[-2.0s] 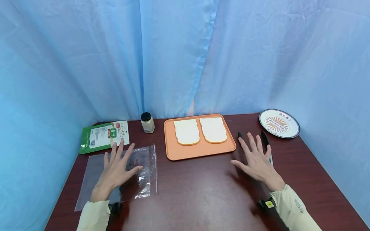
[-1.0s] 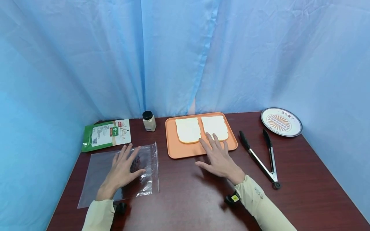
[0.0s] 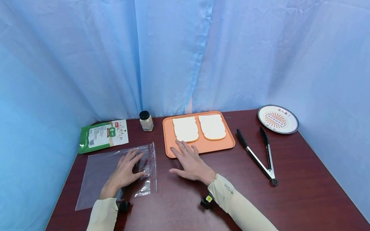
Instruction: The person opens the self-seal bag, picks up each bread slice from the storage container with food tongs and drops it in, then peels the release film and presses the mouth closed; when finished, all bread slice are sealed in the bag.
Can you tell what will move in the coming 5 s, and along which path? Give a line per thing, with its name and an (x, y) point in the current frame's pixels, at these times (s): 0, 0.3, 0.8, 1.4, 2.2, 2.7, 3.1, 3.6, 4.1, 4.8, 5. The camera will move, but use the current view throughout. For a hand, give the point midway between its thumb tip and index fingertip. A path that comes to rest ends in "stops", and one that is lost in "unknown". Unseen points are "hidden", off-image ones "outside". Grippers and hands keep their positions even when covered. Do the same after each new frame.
right hand: (173, 158) (168, 160) (159, 164) (154, 167) stops

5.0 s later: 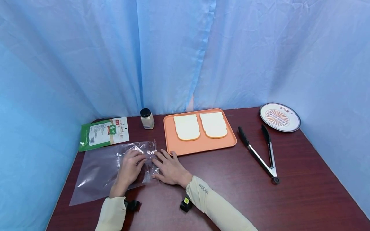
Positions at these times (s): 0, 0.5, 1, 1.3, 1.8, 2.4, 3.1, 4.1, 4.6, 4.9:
right hand: (156, 166) (156, 166) (155, 166) (156, 166) (155, 165) (164, 159) (205, 148) (255, 141) (263, 146) (263, 147)

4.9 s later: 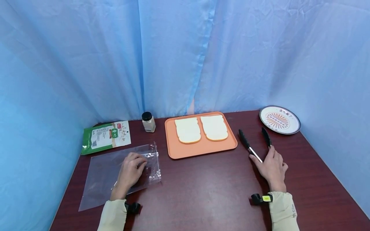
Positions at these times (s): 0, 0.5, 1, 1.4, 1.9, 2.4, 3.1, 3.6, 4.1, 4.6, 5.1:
steel tongs with black tips: (263, 156) (263, 155) (262, 154) (256, 151) (241, 151) (230, 152) (228, 152) (228, 152) (230, 152) (231, 151) (236, 152)
right hand: (263, 150) (263, 149) (261, 147) (256, 144) (240, 144) (231, 148) (230, 148) (229, 147) (231, 148) (232, 149) (237, 151)

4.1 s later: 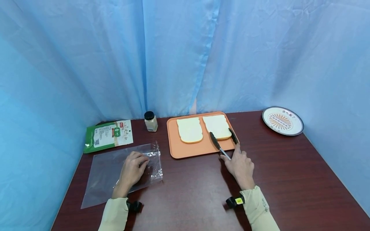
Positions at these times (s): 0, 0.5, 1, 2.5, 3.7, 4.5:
steel tongs with black tips: (232, 152) (233, 151) (238, 152) (217, 167) (206, 167) (199, 168)
slice of white bread: (217, 127) (217, 127) (218, 126) (183, 151) (169, 160) (163, 166)
right hand: (233, 149) (235, 149) (240, 151) (219, 166) (208, 168) (202, 169)

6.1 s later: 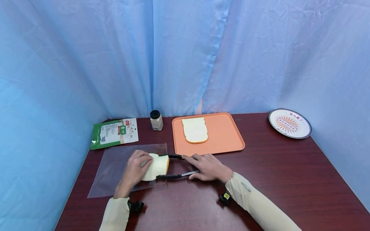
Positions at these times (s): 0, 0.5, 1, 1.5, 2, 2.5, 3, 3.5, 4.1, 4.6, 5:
steel tongs with black tips: (184, 166) (183, 165) (179, 166) (178, 166) (177, 166) (177, 166) (177, 166) (176, 166) (174, 166) (172, 165) (170, 165)
slice of white bread: (150, 167) (149, 165) (145, 169) (144, 170) (144, 167) (143, 167) (144, 167) (141, 166) (140, 166) (138, 167) (136, 167)
right hand: (189, 166) (187, 165) (183, 166) (182, 167) (181, 166) (181, 167) (180, 166) (180, 166) (179, 166) (176, 165) (174, 165)

